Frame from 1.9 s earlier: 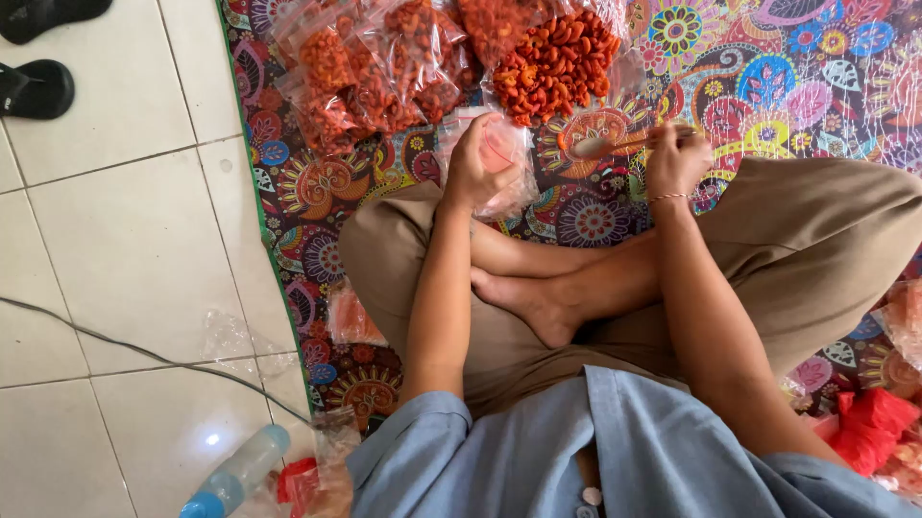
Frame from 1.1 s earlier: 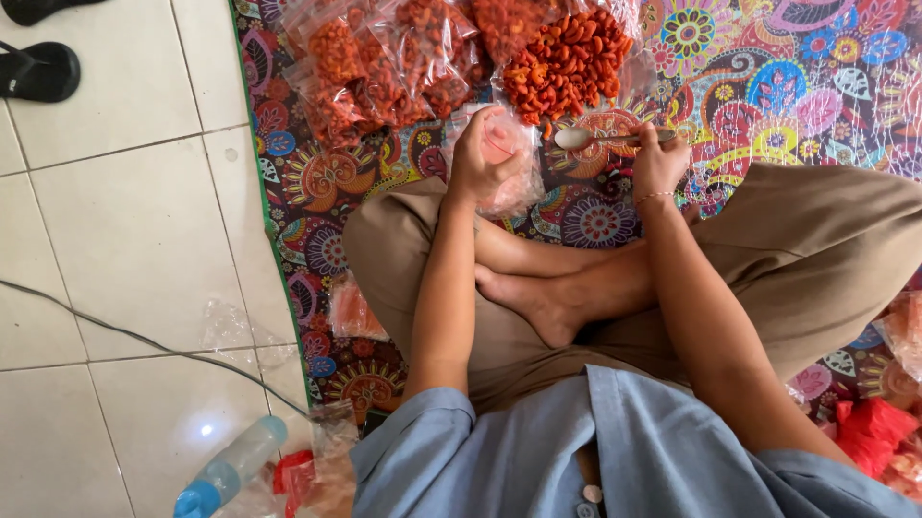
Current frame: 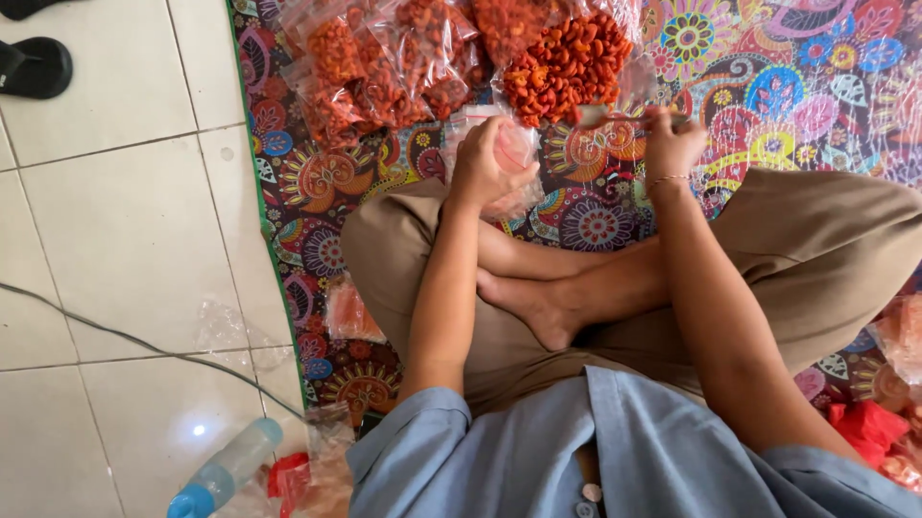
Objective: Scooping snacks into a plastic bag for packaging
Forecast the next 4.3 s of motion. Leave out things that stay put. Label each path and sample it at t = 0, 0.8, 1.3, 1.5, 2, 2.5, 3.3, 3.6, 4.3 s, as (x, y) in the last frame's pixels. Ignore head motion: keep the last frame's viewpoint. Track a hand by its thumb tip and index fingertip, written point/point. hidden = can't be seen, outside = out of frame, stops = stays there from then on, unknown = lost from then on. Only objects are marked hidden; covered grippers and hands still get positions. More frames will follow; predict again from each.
metal spoon: (628, 118) (618, 108) (636, 76) (640, 67) (623, 83) (637, 88) (616, 116) (609, 121) (624, 107)
small clear zip bag: (511, 150) (523, 154) (535, 144) (534, 144) (529, 139) (519, 141) (538, 163) (536, 161) (527, 152)
left hand: (538, 168)/(512, 122) (549, 176)/(526, 134) (559, 166)/(534, 125) (557, 166)/(534, 124) (556, 159)/(527, 120) (550, 154)/(525, 121) (555, 190)/(547, 157) (556, 185)/(549, 152) (549, 176)/(529, 137)
right hand: (660, 111)/(649, 113) (656, 92)/(644, 100) (670, 54)/(663, 66) (664, 50)/(653, 58) (657, 55)/(645, 63) (671, 53)/(653, 72) (644, 93)/(640, 104) (638, 101)/(635, 111) (651, 91)/(644, 96)

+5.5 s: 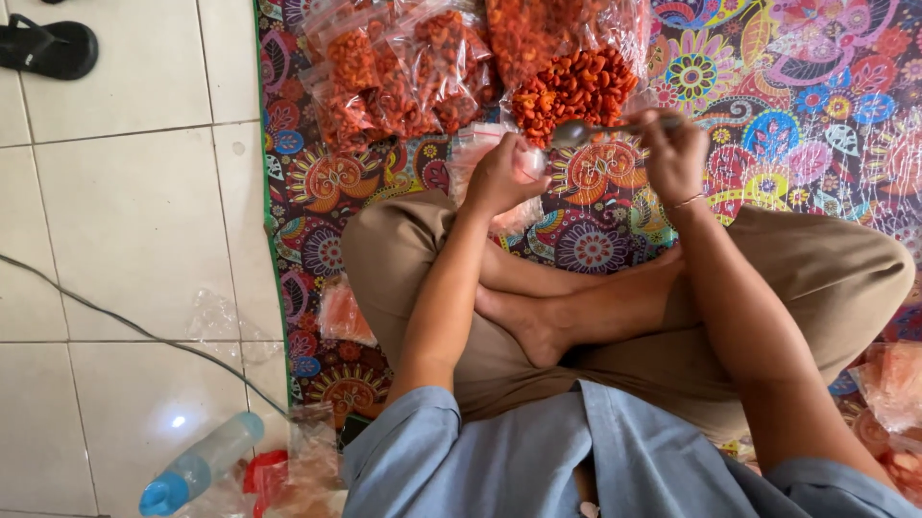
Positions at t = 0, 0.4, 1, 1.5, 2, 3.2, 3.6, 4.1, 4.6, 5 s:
metal spoon: (617, 129) (638, 133) (633, 137) (626, 131) (635, 124) (604, 145) (644, 131) (628, 133) (638, 127) (574, 150)
right hand: (647, 112)/(632, 120) (669, 114)/(653, 126) (668, 123)/(651, 130) (657, 124)/(644, 127) (681, 115)/(664, 118) (623, 128)/(622, 134) (683, 116)/(667, 120) (649, 122)/(642, 124) (669, 109)/(656, 119) (597, 135)/(590, 143)

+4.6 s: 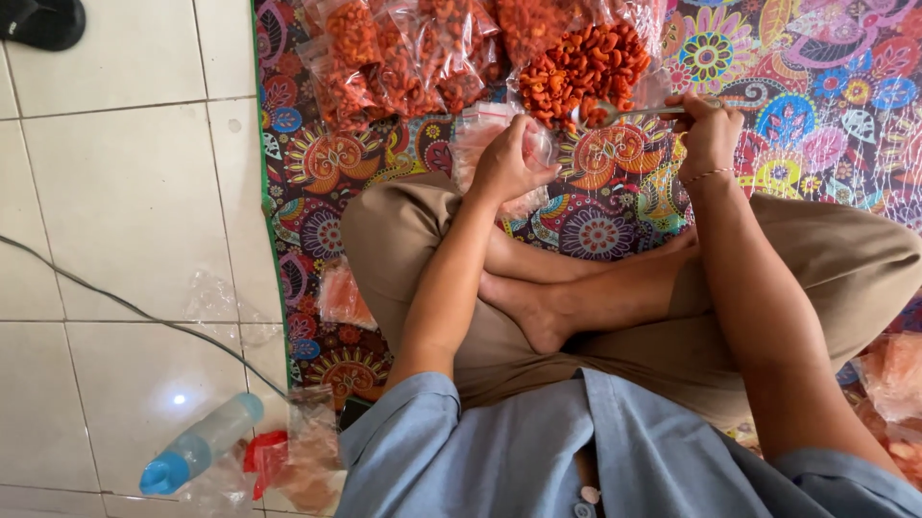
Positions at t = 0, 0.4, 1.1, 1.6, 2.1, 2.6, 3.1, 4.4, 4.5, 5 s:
metal spoon: (651, 111) (585, 134) (622, 123) (646, 112) (635, 119) (611, 137) (608, 138) (633, 131) (614, 136) (646, 142)
small clear zip bag: (536, 148) (537, 150) (531, 146) (530, 148) (527, 148) (508, 140) stops
left hand: (558, 169)/(534, 134) (561, 173)/(535, 133) (554, 167)/(530, 131) (556, 170)/(531, 134) (552, 166)/(530, 130) (532, 147)/(511, 117) (535, 150)/(511, 118) (537, 163)/(518, 120) stops
right hand: (685, 92)/(671, 102) (610, 118)/(602, 126) (649, 113)/(635, 120) (678, 94)/(656, 104) (674, 94)/(655, 106) (638, 123)/(633, 130) (636, 126)/(626, 135) (662, 113)/(652, 125) (649, 119)/(640, 127) (685, 116)/(671, 125)

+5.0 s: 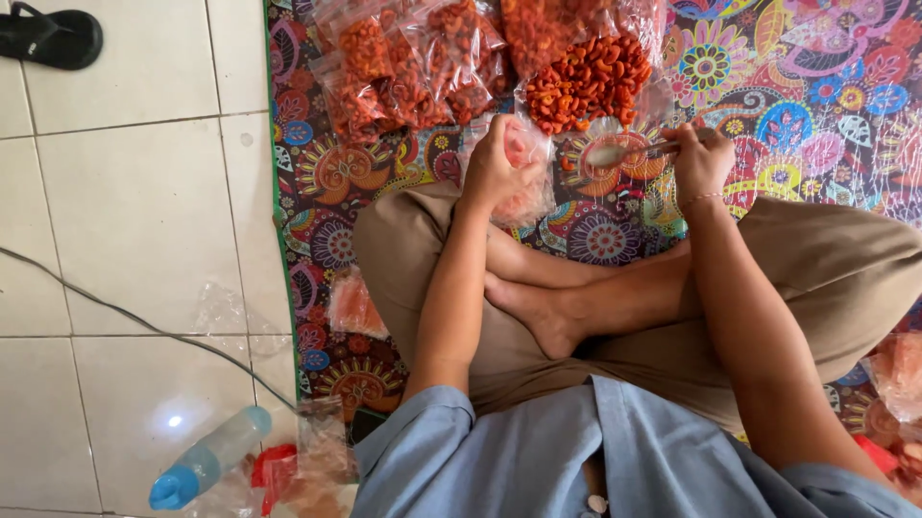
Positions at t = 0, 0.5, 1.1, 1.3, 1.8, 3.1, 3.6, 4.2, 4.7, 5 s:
metal spoon: (647, 148) (611, 161) (623, 133) (621, 132) (642, 128) (615, 139) (616, 139) (629, 131) (626, 130) (622, 143)
small clear zip bag: (517, 150) (519, 149) (528, 155) (531, 156) (538, 158) (527, 150) stops
left hand: (539, 167)/(519, 129) (538, 167)/(520, 130) (549, 174)/(528, 135) (553, 175)/(531, 136) (558, 182)/(537, 139) (544, 167)/(519, 138) (545, 170)/(521, 136) (550, 172)/(525, 139) (548, 169)/(524, 137) (544, 166)/(520, 133)
right hand: (684, 122)/(671, 131) (640, 144)/(636, 152) (651, 120)/(645, 127) (649, 124)/(639, 128) (680, 114)/(668, 120) (649, 139)/(637, 142) (647, 136)/(633, 140) (672, 127)/(658, 128) (664, 112)/(649, 120) (653, 124)/(642, 133)

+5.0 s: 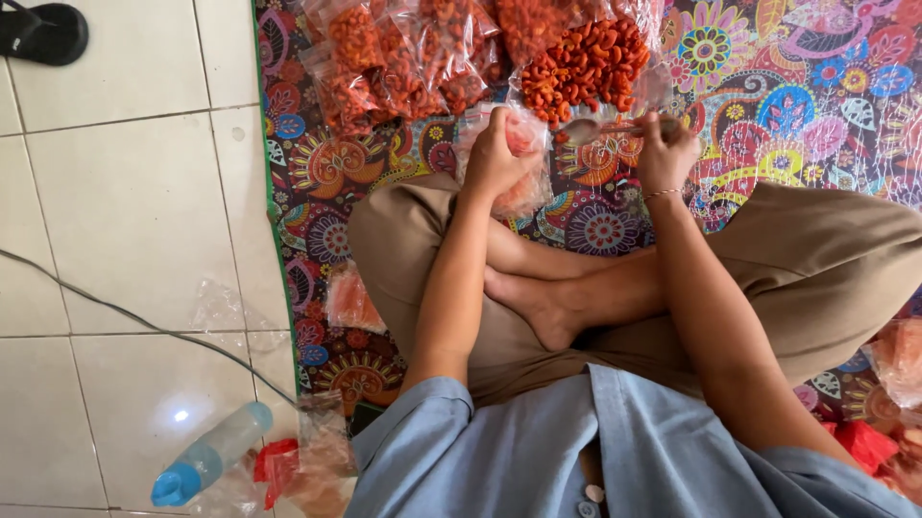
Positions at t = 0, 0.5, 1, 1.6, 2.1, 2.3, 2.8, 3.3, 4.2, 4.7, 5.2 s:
metal spoon: (619, 129) (614, 142) (640, 130) (606, 146) (648, 96) (629, 116) (618, 116) (637, 107) (650, 110) (610, 121) (624, 114)
right hand: (652, 109)/(640, 119) (647, 123)/(636, 130) (678, 123)/(667, 124) (626, 132)/(624, 140) (688, 80)/(674, 86) (667, 101)/(650, 111) (642, 102)/(635, 108) (672, 90)/(657, 98) (681, 97)/(668, 104) (630, 112)/(622, 114) (657, 103)/(639, 107)

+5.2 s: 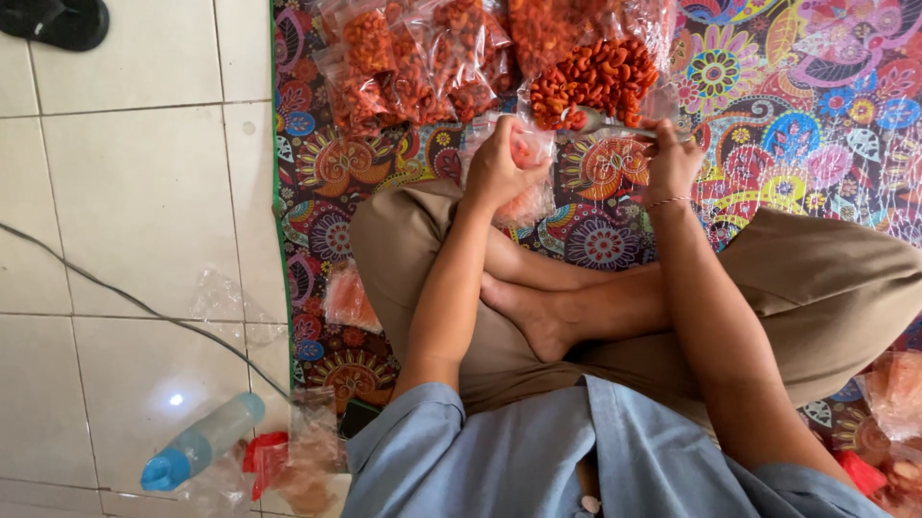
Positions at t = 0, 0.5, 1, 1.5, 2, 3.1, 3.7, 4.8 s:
metal spoon: (631, 131) (596, 138) (662, 130) (627, 136) (634, 128) (637, 162) stops
small clear zip bag: (524, 150) (534, 152) (531, 150) (531, 150) (536, 152) (554, 156) (586, 140) (556, 132)
left hand: (552, 166)/(522, 132) (560, 169)/(531, 136) (554, 169)/(526, 134) (554, 167)/(525, 133) (560, 170)/(531, 137) (596, 168)/(551, 127) (571, 173)/(563, 136) (563, 143)/(546, 104)
right hand: (665, 122)/(647, 125) (629, 125)/(614, 133) (693, 114)/(679, 123) (656, 129)/(646, 132) (676, 114)/(660, 125) (557, 202)/(581, 143) (597, 162)/(599, 123) (600, 146)/(592, 148)

